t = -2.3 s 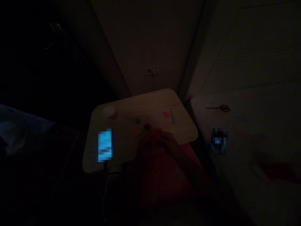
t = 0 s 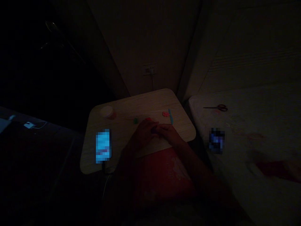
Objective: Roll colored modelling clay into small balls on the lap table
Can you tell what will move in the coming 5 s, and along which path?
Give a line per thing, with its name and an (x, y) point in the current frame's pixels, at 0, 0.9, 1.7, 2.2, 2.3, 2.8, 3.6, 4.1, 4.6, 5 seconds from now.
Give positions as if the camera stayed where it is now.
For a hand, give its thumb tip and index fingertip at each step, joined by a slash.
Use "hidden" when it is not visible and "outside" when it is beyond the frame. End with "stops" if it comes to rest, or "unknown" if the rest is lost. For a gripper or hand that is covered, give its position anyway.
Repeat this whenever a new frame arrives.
purple clay ball: (154, 131) hidden hidden hidden (152, 135) (153, 137) (155, 141) (151, 139) (158, 137) (157, 136)
left hand: (157, 134)/(158, 124) (157, 135)/(158, 131) (156, 138)/(161, 131) (155, 135)/(158, 132) (155, 135)/(158, 132) (159, 139)/(162, 127) (158, 139)/(162, 135) (155, 135)/(157, 135) (158, 140)/(163, 133) (159, 140)/(162, 135)
right hand: (157, 128)/(157, 132) (154, 135)/(152, 136) (157, 136)/(154, 142) (159, 133)/(153, 140) (158, 134)/(154, 141) (156, 133)/(155, 140) (154, 138)/(150, 141) (154, 140)/(155, 148) (155, 141)/(156, 145) (156, 141)/(155, 138)

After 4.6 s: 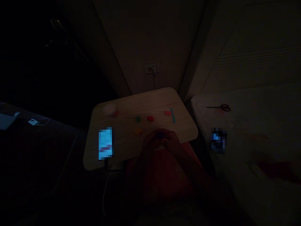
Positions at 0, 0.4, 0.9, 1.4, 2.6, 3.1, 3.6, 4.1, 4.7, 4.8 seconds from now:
left hand: (159, 138)/(165, 132) (161, 138)/(164, 134) (157, 132)/(158, 137) (157, 132)/(158, 138) unknown
right hand: (157, 139)/(158, 143) (157, 139)/(156, 136) (156, 138)/(153, 132) (160, 136)/(156, 129) (156, 138)/(153, 130) (155, 139)/(151, 129) (158, 137)/(155, 128) (156, 140)/(153, 130) stops

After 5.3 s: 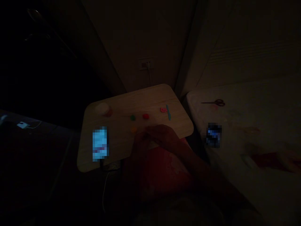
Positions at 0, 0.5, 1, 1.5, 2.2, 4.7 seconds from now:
purple clay ball: (143, 128) (136, 122) (129, 117) (133, 113) (137, 109) (137, 109)
green clay ball: (133, 117) (133, 117) hidden hidden hidden (124, 114)
pink clay piece: (163, 110) (163, 110) (163, 110) (161, 109) (158, 107) (157, 118)
left hand: (155, 134)/(154, 132) (150, 134)/(151, 133) (133, 119)/(132, 114) unknown
right hand: (150, 138)/(143, 132) (148, 136)/(142, 132) (157, 127)/(154, 117) (161, 113)/(159, 107) (156, 107)/(155, 108) (154, 119)/(155, 119)

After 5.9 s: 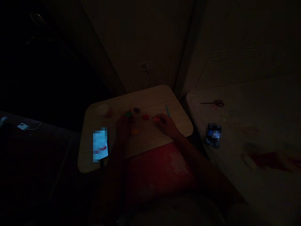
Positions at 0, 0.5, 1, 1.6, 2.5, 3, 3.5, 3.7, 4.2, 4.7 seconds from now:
purple clay ball: (137, 110) (137, 110) (137, 110) (137, 110) (137, 110) (137, 110) (138, 106) (145, 106) (155, 112) (155, 112)
green clay ball: (129, 114) (123, 120) (122, 120) hidden hidden hidden hidden (124, 122) stops
orange clay ball: (135, 131) (135, 131) (135, 131) (134, 128) (135, 116) (136, 115) hidden hidden hidden (136, 116)
left hand: (129, 115)/(131, 113) (129, 118)/(129, 117) (126, 115)/(127, 114) (134, 128)/(135, 129) (134, 124)/(127, 113) (139, 120)/(137, 112) (138, 108)/(141, 105) (145, 108)/(149, 105) (156, 115)/(157, 108) (162, 127)/(160, 117)
right hand: (155, 120)/(155, 120) (154, 120)/(155, 120) (155, 120)/(155, 121) (155, 120)/(154, 121) (160, 115)/(161, 119) (160, 121)/(159, 114) (163, 117)/(162, 115) (162, 116)/(164, 118) (164, 112)/(165, 117) (159, 116)/(156, 113)

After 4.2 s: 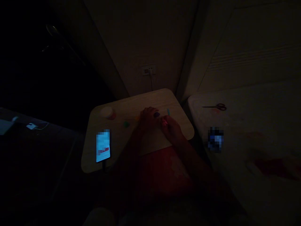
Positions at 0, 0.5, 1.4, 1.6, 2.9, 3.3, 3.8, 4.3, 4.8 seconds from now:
pink clay piece: (164, 122) (159, 126) (135, 121) (109, 112) (107, 109) (104, 107) (118, 110) (154, 128) (156, 129)
left hand: (157, 118)/(159, 111) (163, 130)/(162, 120) (136, 121)/(136, 116) (115, 113)/(111, 110) (108, 112)/(106, 109) (106, 107)/(103, 107) (119, 110)/(117, 108) (155, 129)/(155, 124) (159, 132)/(160, 124)
right hand: (165, 115)/(167, 120) (160, 119)/(157, 116) (154, 123)/(149, 125) (156, 124)/(152, 126) (162, 124)/(161, 127) (162, 125)/(161, 127) (158, 125)/(156, 128) (156, 126)/(152, 132) (158, 126)/(155, 132)

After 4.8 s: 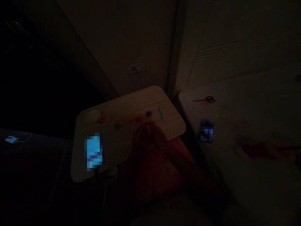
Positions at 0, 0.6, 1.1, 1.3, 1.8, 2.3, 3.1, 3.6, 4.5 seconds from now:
pink clay piece: (147, 128) (149, 129) (148, 133) (148, 135) hidden hidden hidden hidden (149, 137)
right hand: (149, 125)/(147, 131) (150, 127)/(146, 132) (148, 128)/(148, 135) (148, 129)/(148, 135) (148, 130)/(144, 139) (150, 130)/(149, 140) (147, 135)/(149, 145) (146, 133)/(149, 143) (148, 133)/(152, 141)

